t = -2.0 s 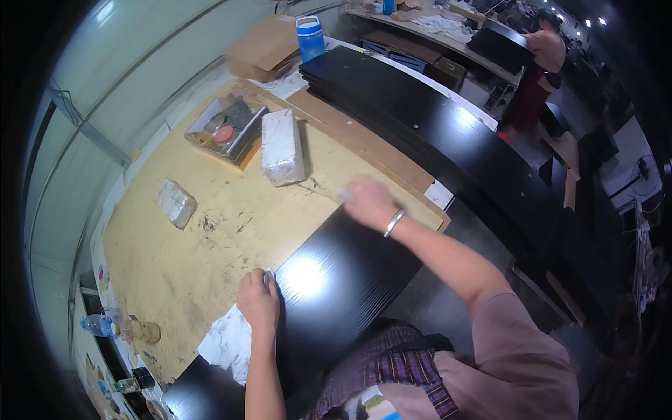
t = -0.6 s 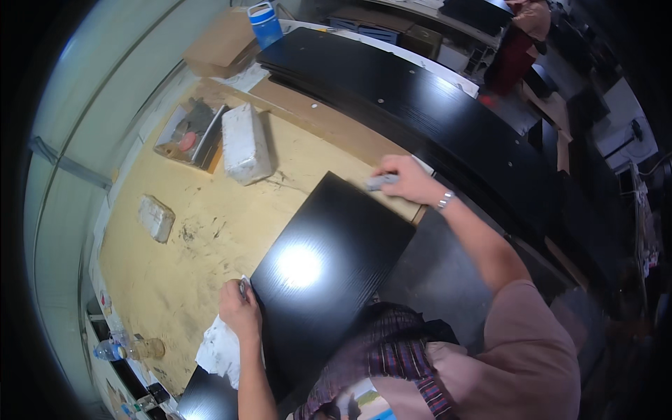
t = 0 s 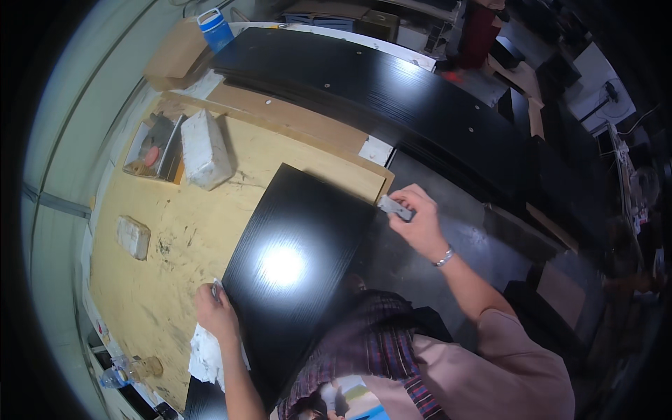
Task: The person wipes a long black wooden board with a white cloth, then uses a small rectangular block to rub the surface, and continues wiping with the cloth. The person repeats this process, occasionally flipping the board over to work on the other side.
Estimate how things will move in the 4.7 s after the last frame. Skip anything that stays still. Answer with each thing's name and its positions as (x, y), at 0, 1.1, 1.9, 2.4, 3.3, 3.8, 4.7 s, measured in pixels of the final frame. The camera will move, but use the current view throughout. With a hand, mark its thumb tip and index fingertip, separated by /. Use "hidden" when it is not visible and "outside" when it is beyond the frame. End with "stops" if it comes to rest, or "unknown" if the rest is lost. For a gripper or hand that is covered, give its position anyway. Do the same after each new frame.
white cloth: (207, 355) (194, 401) outside outside outside stops
small rectangular sanding block: (396, 208) (357, 260) (286, 381) outside outside stops
left hand: (218, 289)/(213, 289) (189, 348)/(187, 349) (186, 390)/(184, 389) (182, 390)/(179, 390) (190, 396)/(183, 391) stops
right hand: (392, 214)/(392, 202) (356, 265)/(356, 256) (285, 389)/(280, 384) outside outside stops

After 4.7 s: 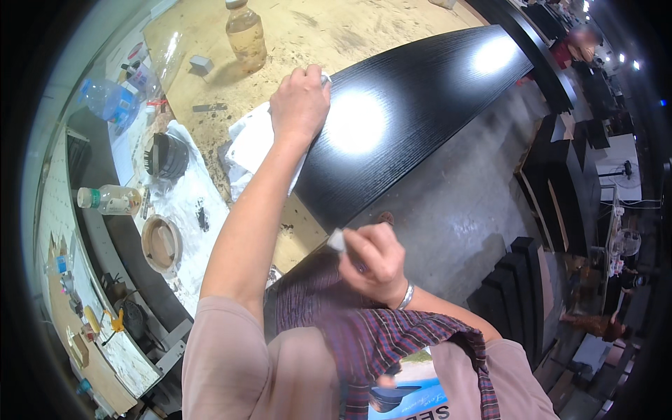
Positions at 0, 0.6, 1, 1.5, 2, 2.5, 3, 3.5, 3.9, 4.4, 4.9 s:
white cloth: (250, 143) (290, 142) (291, 143) (316, 211) (361, 240) (381, 150) (304, 276) (303, 180) (475, 115) (319, 125) (325, 128)
small rectangular sanding block: (338, 240) (442, 174) (228, 218) (214, 232) stops
left hand: (327, 84)/(314, 79) (436, 160)/(419, 124) (237, 226)/(218, 210) (210, 241)/(196, 228) (380, 222)/(392, 177) (414, 177)/(427, 136) (318, 275)/(301, 261) (335, 170)/(306, 148) (473, 121)/(470, 98) (380, 130)/(359, 98) (386, 135)/(365, 102)
right hand: (348, 250)/(347, 233) (450, 186)/(453, 157) (373, 166)/(367, 134) (339, 238)/(319, 230) (375, 220)/(366, 205) (465, 85)/(465, 76) (457, 71)/(456, 63) stops

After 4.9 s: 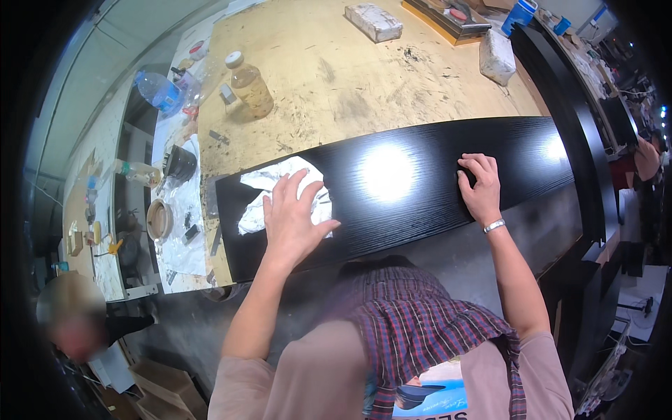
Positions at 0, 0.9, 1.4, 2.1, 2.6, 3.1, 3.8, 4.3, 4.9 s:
long black wooden board: (404, 187) (404, 187) (404, 187) (404, 187) (445, 177) (448, 199) (446, 169) (494, 189) (496, 188)
white cloth: (284, 195) (426, 178) (562, 152) (552, 155) (501, 135) (270, 210) (437, 242) (464, 186) (404, 73)
left hand: (329, 222)/(319, 186) (308, 168)/(306, 154) (505, 172)/(500, 129) (547, 156)/(553, 144) (505, 143)/(501, 130) (260, 221)/(246, 206) (438, 230)/(442, 225) (452, 174)/(452, 149) (391, 88)/(382, 72)
right hand: (463, 173)/(462, 164) (430, 228)/(429, 201) (562, 171)/(568, 149) (518, 206)/(513, 183) (522, 202)/(519, 190) (537, 221)/(532, 206) (584, 172)/(589, 174) (577, 198)/(583, 201) (580, 199)/(588, 201)

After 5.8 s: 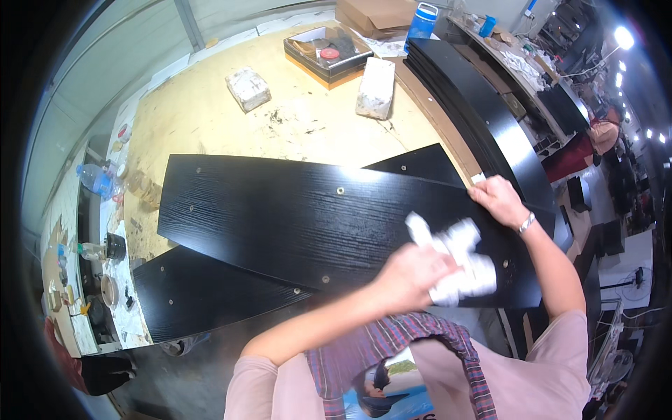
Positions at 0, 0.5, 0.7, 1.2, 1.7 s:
long black wooden board: (336, 233) (362, 220) (385, 226) (384, 217) (379, 231)
white cloth: (454, 262) (342, 302) (341, 304) (357, 291) (362, 299)
left hand: (443, 283)/(455, 262) (328, 286)/(333, 281) (333, 288)/(337, 293) (357, 279)/(360, 285) (354, 283)/(356, 291)
right hand: (468, 190)/(479, 199) (452, 161)/(462, 168) (470, 176)/(481, 189) (489, 212)/(492, 224) (473, 219)/(482, 232)

